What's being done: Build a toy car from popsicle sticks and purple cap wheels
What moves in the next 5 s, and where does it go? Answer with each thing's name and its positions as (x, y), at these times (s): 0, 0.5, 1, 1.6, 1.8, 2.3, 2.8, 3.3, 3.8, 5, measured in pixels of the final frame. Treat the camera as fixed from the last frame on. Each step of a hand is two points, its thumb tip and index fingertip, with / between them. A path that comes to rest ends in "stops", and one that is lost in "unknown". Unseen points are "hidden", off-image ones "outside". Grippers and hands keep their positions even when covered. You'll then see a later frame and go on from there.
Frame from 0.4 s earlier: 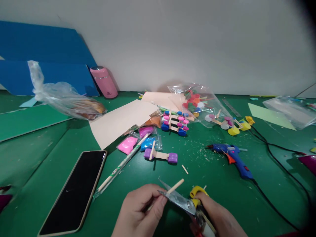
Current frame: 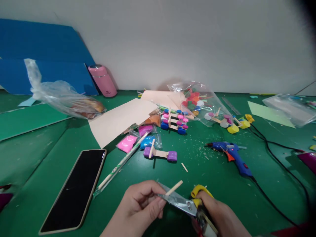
scissors with red and yellow handles: (197, 211) (216, 175) (217, 177) (217, 177) (217, 177) (217, 177) (217, 177) (217, 177) (217, 177) (223, 179)
long wooden stick: (151, 207) (149, 199) (137, 209) (137, 210) (137, 210) (136, 210) (147, 208) (151, 202) (160, 193) (162, 202)
left hand: (170, 201)/(169, 207) (166, 186)/(167, 200) (167, 200)/(169, 211) (163, 202)/(170, 206) (162, 202)/(169, 204) (161, 200)/(169, 198) (175, 218)/(173, 236) (173, 185)/(177, 196) (179, 179)/(183, 184) (177, 175)/(180, 182)
right hand: (194, 225)/(194, 214) (222, 189)/(227, 172) (179, 200)/(173, 198) (180, 199)/(181, 209) (178, 196)/(179, 206) (176, 198)/(177, 208) (182, 216)/(186, 234) (186, 180)/(177, 186) (185, 174)/(183, 179) (232, 194)/(227, 174)

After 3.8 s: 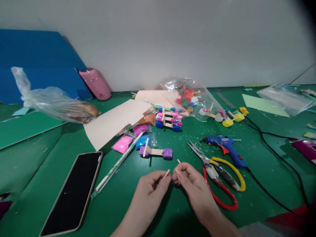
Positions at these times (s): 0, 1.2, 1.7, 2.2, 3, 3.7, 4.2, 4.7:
scissors with red and yellow handles: (211, 170) (218, 172) (197, 196) (196, 196) (197, 197) (203, 206) (209, 199) (207, 202)
long wooden stick: (154, 190) (155, 198) (152, 198) (153, 199) (153, 199) (161, 206) (157, 202) (150, 201)
short wooden stick piece: hidden (170, 172) (164, 171) hidden hidden (180, 190) (173, 182) hidden
left hand: (172, 175)/(177, 180) (170, 171)/(173, 178) (163, 171)/(168, 174) (165, 175)/(171, 180) (165, 175)/(171, 183) (176, 186)/(182, 195) (177, 184)/(182, 200) (174, 186)/(186, 183)
right hand: (177, 170)/(176, 175) (227, 186)/(222, 167) (206, 220)/(192, 182) (202, 215)/(190, 185) (203, 222)/(191, 186) (201, 222)/(201, 214) (219, 221)/(207, 206) (214, 226)/(200, 198)

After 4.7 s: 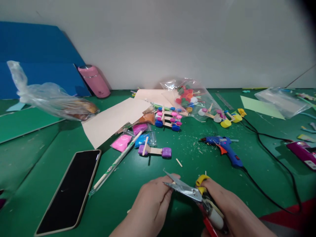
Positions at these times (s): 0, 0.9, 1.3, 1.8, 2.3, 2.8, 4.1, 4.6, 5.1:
scissors with red and yellow handles: (204, 201) (204, 199) (204, 202) (205, 202) (219, 182) (210, 167) stops
long wooden stick: (149, 199) hidden hidden hidden (164, 196) (165, 200) (160, 195) (159, 193) (158, 192)
short wooden stick piece: hidden hidden hidden hidden (182, 194) (174, 170) (175, 171) (175, 169) (174, 167)
left hand: (173, 185)/(184, 182) (176, 185)/(188, 177) (176, 190)/(190, 183) (178, 189)/(192, 184) (182, 187)/(190, 195) (174, 169)/(177, 166) (170, 170)/(175, 182) (168, 168)/(173, 170) (166, 167)/(172, 170)
right hand: (211, 224)/(198, 197) (207, 220)/(201, 201) (208, 212)/(201, 204) (207, 219)/(202, 204) (211, 188)/(212, 182) (194, 175)/(190, 174) (176, 163)/(177, 171) (182, 161)/(181, 164) (176, 166)/(174, 165)

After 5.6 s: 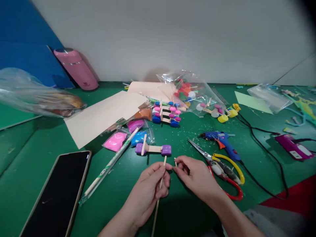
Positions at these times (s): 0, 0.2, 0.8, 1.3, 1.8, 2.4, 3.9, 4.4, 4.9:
long wooden stick: (159, 195) (159, 195) (157, 194) (156, 198) (155, 192) (154, 197) (152, 195) (151, 195) (150, 193)
short wooden stick piece: (176, 164) (176, 165) (170, 176) stops
tiny wooden stick piece: (179, 159) (179, 159) (179, 159) (178, 157) (181, 151) (177, 161) (171, 173) stops
left hand: (166, 165)/(172, 169) (167, 166)/(172, 168) (165, 165)/(169, 167) (168, 166)/(172, 169) (164, 164)/(169, 168) (164, 164)/(169, 170) (162, 162)/(167, 168) (162, 166)/(166, 172) (161, 165)/(165, 170)
right hand: (177, 167)/(174, 165) (177, 167)/(174, 165) (191, 158)/(187, 157) (183, 157)/(180, 160) (184, 154)/(182, 155) (180, 166)/(177, 168) (178, 169)/(172, 170) (179, 168)/(172, 169) (177, 172)/(173, 174)

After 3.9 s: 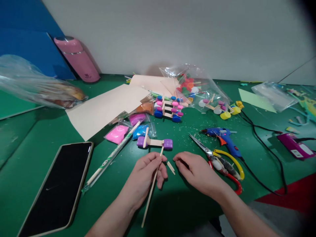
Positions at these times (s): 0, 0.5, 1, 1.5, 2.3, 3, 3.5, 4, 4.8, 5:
long wooden stick: (153, 186) (151, 186) (151, 184) (151, 184) (151, 184) (151, 184) (151, 184) (154, 185) (157, 177) (157, 178)
tiny wooden stick piece: (171, 167) (171, 167) (171, 167) (171, 167) (171, 167) (171, 167) (172, 162) (177, 156) (167, 155) (168, 155)
left hand: (163, 155)/(168, 161) (163, 159)/(167, 165) (162, 158)/(166, 163) (162, 158)/(166, 163) (162, 158)/(166, 163) (162, 159)/(166, 164) (163, 158)/(167, 163) (166, 156)/(171, 163) (168, 159)/(170, 171) (169, 159)/(171, 169)
right hand: (179, 162)/(173, 164) (179, 162)/(173, 163) (178, 165)/(173, 167) (177, 165)/(168, 161) (176, 164)/(166, 162) (177, 162)/(171, 162) (175, 162)/(174, 164) (177, 153)/(174, 153) (167, 156)/(166, 153) (168, 156)/(166, 160)

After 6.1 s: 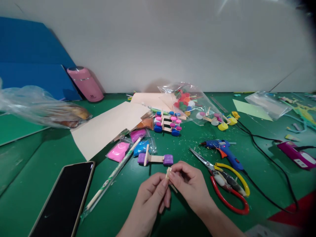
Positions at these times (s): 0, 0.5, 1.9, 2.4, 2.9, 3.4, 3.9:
long wooden stick: (159, 199) (159, 199) (160, 207) (161, 207) (160, 207) (158, 203) (161, 202)
tiny wooden stick piece: (169, 173) (169, 173) (172, 174) (172, 174) (171, 174) (184, 174) (184, 174)
left hand: (170, 177)/(172, 192) (170, 178)/(172, 190) (169, 178)/(173, 193) (170, 178)/(172, 195) (170, 178)/(174, 192) (167, 176)/(173, 186) (164, 171)/(171, 180)
right hand: (169, 173)/(168, 176) (170, 172)/(168, 179) (170, 169)/(172, 179) (170, 170)/(173, 179) (171, 168)/(172, 178) (185, 175)/(186, 174) (217, 171)/(212, 168)

